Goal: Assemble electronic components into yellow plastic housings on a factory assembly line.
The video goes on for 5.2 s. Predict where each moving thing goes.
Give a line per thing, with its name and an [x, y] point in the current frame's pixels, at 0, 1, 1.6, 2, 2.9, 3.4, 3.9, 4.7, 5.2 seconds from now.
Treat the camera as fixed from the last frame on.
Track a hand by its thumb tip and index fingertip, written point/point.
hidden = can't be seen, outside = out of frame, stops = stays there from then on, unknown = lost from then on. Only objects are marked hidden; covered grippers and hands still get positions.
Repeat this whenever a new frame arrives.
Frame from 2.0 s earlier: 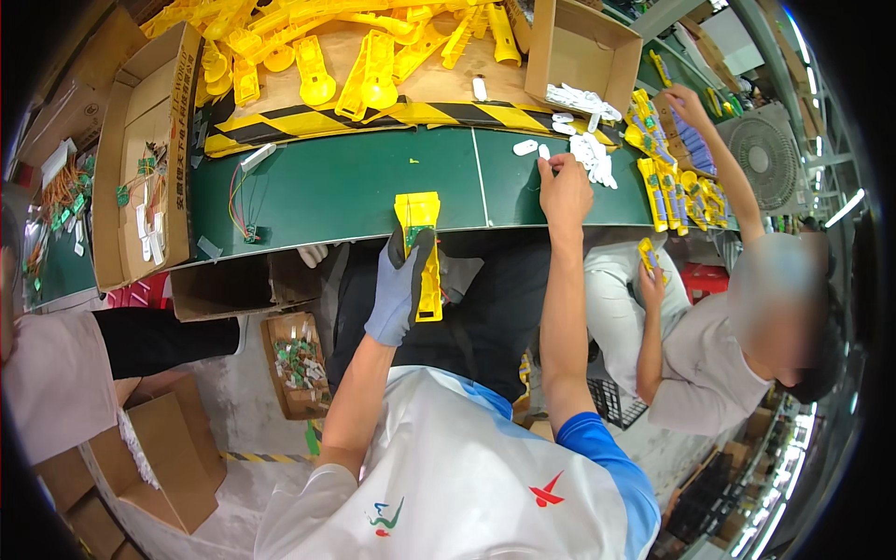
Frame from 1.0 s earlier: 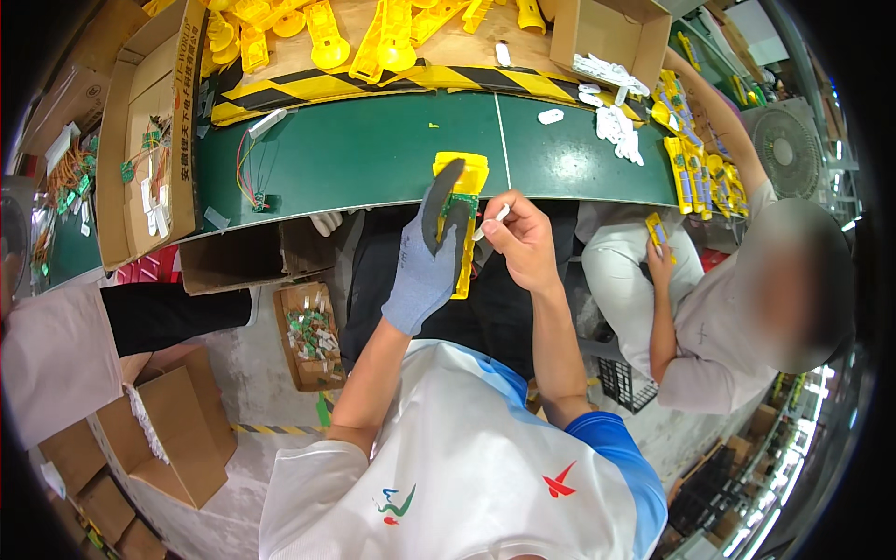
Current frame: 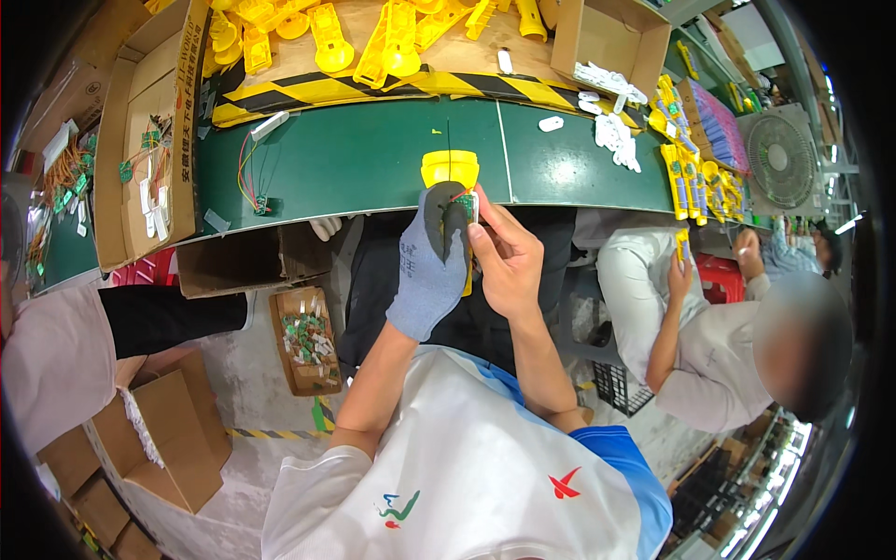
yellow plastic housing: [454, 218] [508, 198] [573, 185] [532, 183] [501, 190] [570, 218] [654, 205] [678, 177] [678, 177]
green circuit board with wires: [463, 206] [495, 198] [524, 160] [503, 159] [449, 161] [516, 183] [641, 187] [655, 166] [663, 155]
white oval plastic piece: [475, 206] [501, 200] [537, 163] [498, 157] [460, 161] [512, 184] [645, 186] hidden hidden
green circuit board with wires: [262, 206] [262, 206] [262, 206] [262, 206] [262, 206] [262, 206] [262, 206] [332, 206] [373, 208]
left hand: [466, 222]/[458, 193] [488, 221]/[482, 191] [530, 163]/[503, 126] [487, 156]/[453, 123] [453, 161]/[431, 138] [506, 181]/[500, 165] [579, 217]/[570, 199] [269, 147]/[233, 122] [388, 206]/[370, 171]
right hand: [469, 231]/[474, 191] [499, 231]/[502, 194] [521, 256]/[525, 227] [527, 287]/[527, 273] [506, 245]/[522, 217] [532, 262]/[518, 222] [652, 245]/[644, 232] [588, 210]/[587, 204] [410, 237]/[401, 206]

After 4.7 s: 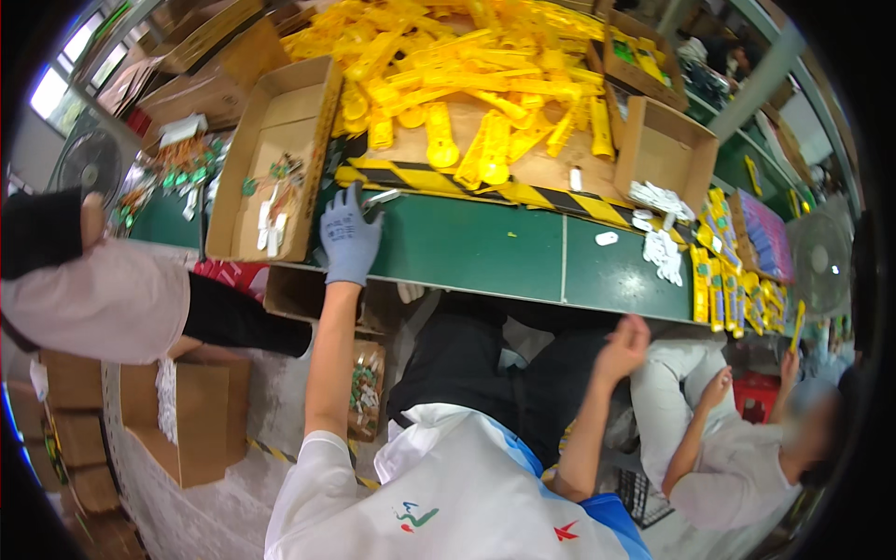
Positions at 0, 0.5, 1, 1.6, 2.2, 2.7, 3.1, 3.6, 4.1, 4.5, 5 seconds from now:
green circuit board with wires: [433, 280] [464, 290] [481, 296] [515, 310] [476, 345] [494, 327] [489, 343] [519, 360] [529, 355] [566, 342] [545, 344]
left hand: [379, 215]/[355, 184] [467, 288]/[460, 258] [457, 267]/[466, 247] [438, 259]/[447, 246] [459, 263]/[459, 258] [456, 344]/[455, 303] [492, 350]/[498, 318] [505, 368]/[515, 346] [516, 364]/[523, 344] [520, 244]/[500, 199] [437, 150]/[452, 157]
right hand: [630, 319]/[631, 313] [479, 316]/[477, 291] [489, 320]/[507, 300] [528, 315]/[523, 303] [497, 341]/[489, 336] [515, 333]/[506, 323] [509, 384]/[500, 389] [526, 370]/[532, 361] [538, 360]/[543, 349] [570, 352]/[578, 345] [552, 355]/[558, 349]

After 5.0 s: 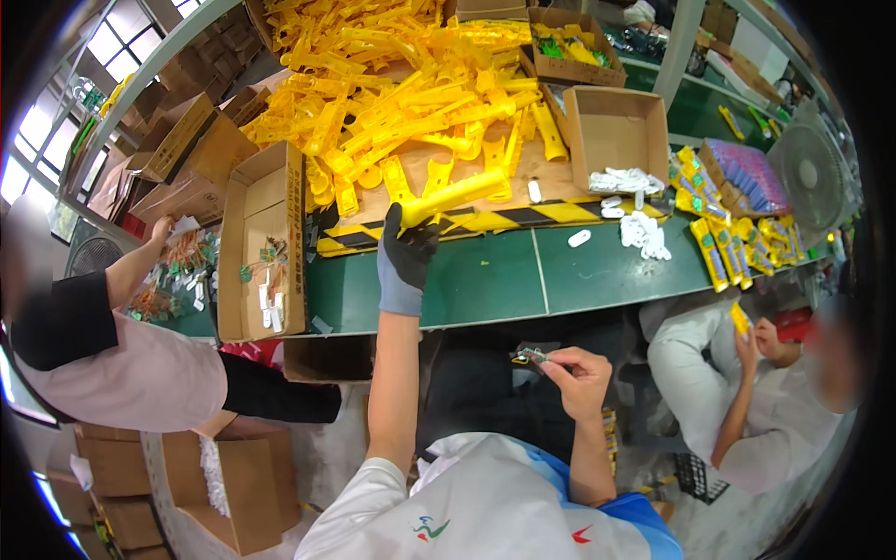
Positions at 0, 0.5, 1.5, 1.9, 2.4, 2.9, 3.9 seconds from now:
green circuit board with wires: [532, 357] [503, 381] [500, 308] [502, 312] [507, 313] [505, 317] [489, 306]
yellow plastic housing: [452, 196] [441, 235] [493, 326] [494, 329] [499, 331] [499, 332] [485, 322]
left hand: [392, 207]/[409, 208] [371, 245]/[395, 233] [473, 286]/[495, 288] [477, 289]/[499, 293] [482, 290]/[502, 296] [479, 297]/[501, 298] [473, 310]/[477, 292]
right hand: [544, 366]/[549, 358] [518, 387]/[520, 379] [513, 312]/[512, 308] [516, 315]/[515, 311] [520, 315]/[521, 313] [518, 318]/[519, 316] [516, 348]/[511, 339]

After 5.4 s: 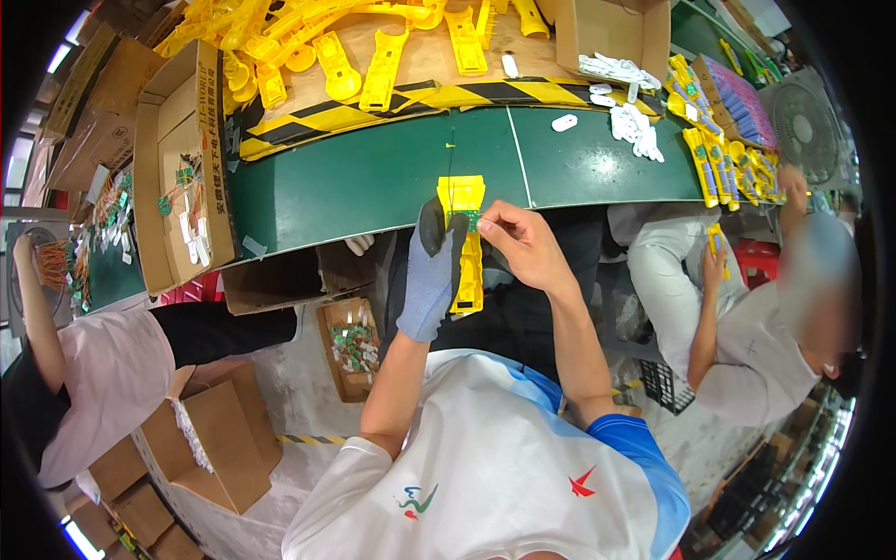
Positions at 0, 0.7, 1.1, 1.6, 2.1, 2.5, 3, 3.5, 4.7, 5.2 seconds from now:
green circuit board with wires: [466, 221] [435, 225] [465, 212] [471, 219] [469, 223] [475, 224] [477, 221] [472, 217] [440, 175] [431, 187]
yellow plastic housing: [465, 244] [442, 240] [463, 237] [465, 237] [463, 243] [469, 240] [471, 239] [465, 237] [451, 191] [443, 203]
white oval plastic piece: [564, 123] [567, 123] [548, 180] [496, 244] [491, 242] [490, 227] [486, 224] [480, 218] [467, 171] [450, 179]
left hand: [466, 220]/[458, 202] [444, 216]/[429, 205] [452, 205]/[462, 194] [465, 209]/[463, 192] [464, 217]/[461, 197] [473, 226]/[442, 182] [478, 234]/[465, 205] [471, 225]/[465, 210] [446, 159]/[405, 126] [414, 155]/[421, 130]
right hand: [482, 226]/[486, 235] [569, 145]/[570, 128] [554, 208]/[551, 191] [503, 244]/[501, 235] [489, 250]/[485, 201] [486, 246]/[491, 198] [485, 246]/[484, 204] [483, 237]/[479, 204] [478, 254]/[475, 212] [487, 300]/[482, 290]

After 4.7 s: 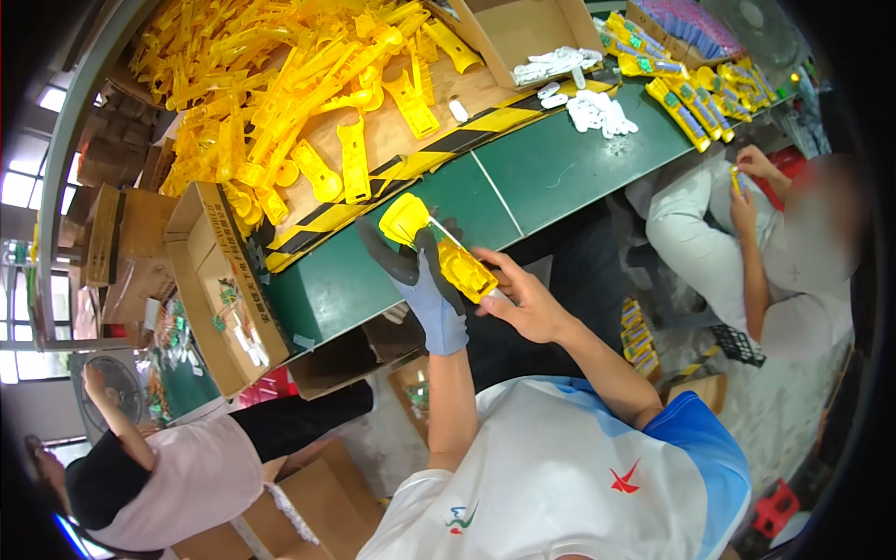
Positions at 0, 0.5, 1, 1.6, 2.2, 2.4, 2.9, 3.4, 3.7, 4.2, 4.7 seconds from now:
green circuit board with wires: [427, 241] [418, 257] [484, 217] [692, 70] hidden hidden hidden hidden hidden hidden hidden
yellow plastic housing: [440, 252] [435, 265] [494, 230] [698, 89] hidden hidden hidden hidden hidden hidden hidden
white oval plastic piece: [444, 231] [430, 244] [497, 210] [701, 72] hidden hidden hidden hidden hidden hidden hidden
shallow cardboard box: [529, 28] [529, 28] [529, 28] [529, 28] [529, 28] [529, 28] [551, 34] [568, 40] [578, 60] [579, 78] [540, 15]
bunch of white plastic pieces: [556, 64] [556, 64] [556, 64] [556, 64] [556, 64] [556, 64] [576, 70] [560, 68] [564, 97] [567, 98] [571, 100]
left hand: [423, 229]/[383, 210] [392, 238]/[396, 210] [470, 185]/[467, 171] [526, 214]/[516, 184] [523, 222]/[517, 192] [537, 223]/[528, 194] [544, 180]/[514, 149] [531, 92]/[501, 54] [532, 98]/[506, 60] [525, 104]/[507, 59] [515, 74]/[486, 41]
right hand: [485, 296]/[473, 259] [502, 335]/[496, 327] [532, 296]/[542, 235] [699, 116]/[711, 112] [641, 97]/[649, 82] [567, 95]/[571, 78] [608, 40]/[615, 31] [610, 66]/[612, 61] [609, 67]/[611, 58] [609, 70]/[614, 56] [598, 35]/[601, 32]

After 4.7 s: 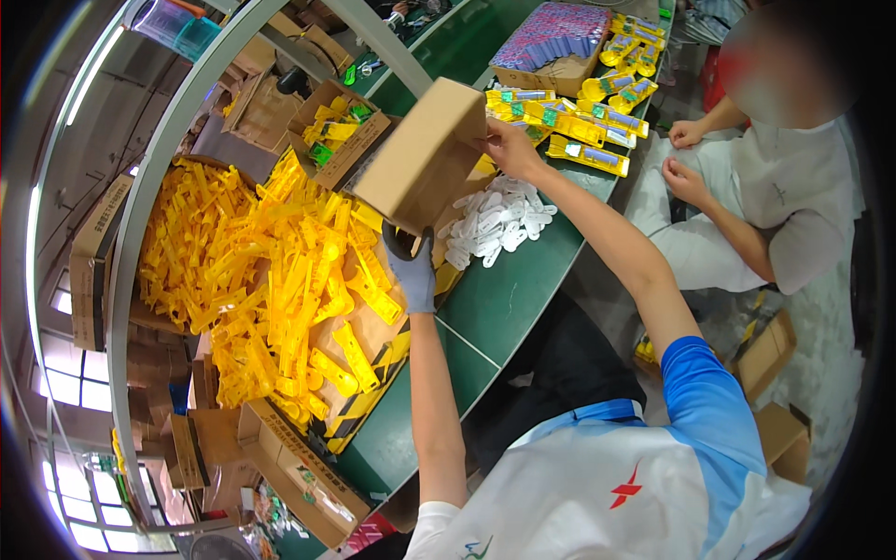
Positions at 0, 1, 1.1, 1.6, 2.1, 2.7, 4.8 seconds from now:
small white rectangular component: [406, 289] [406, 289] [410, 288] [430, 284] [425, 289] [446, 322] hidden
left hand: [431, 232]/[396, 216] [436, 241]/[407, 238] [431, 251]/[400, 246] [458, 305]/[442, 284] [429, 332]/[403, 321] [412, 308]/[387, 298] outside
right hand: [476, 142]/[478, 134] [479, 159]/[478, 147] [483, 158]/[482, 148] [485, 216]/[480, 193] [449, 293]/[436, 285] [452, 301]/[447, 294] [513, 478]/[505, 479]

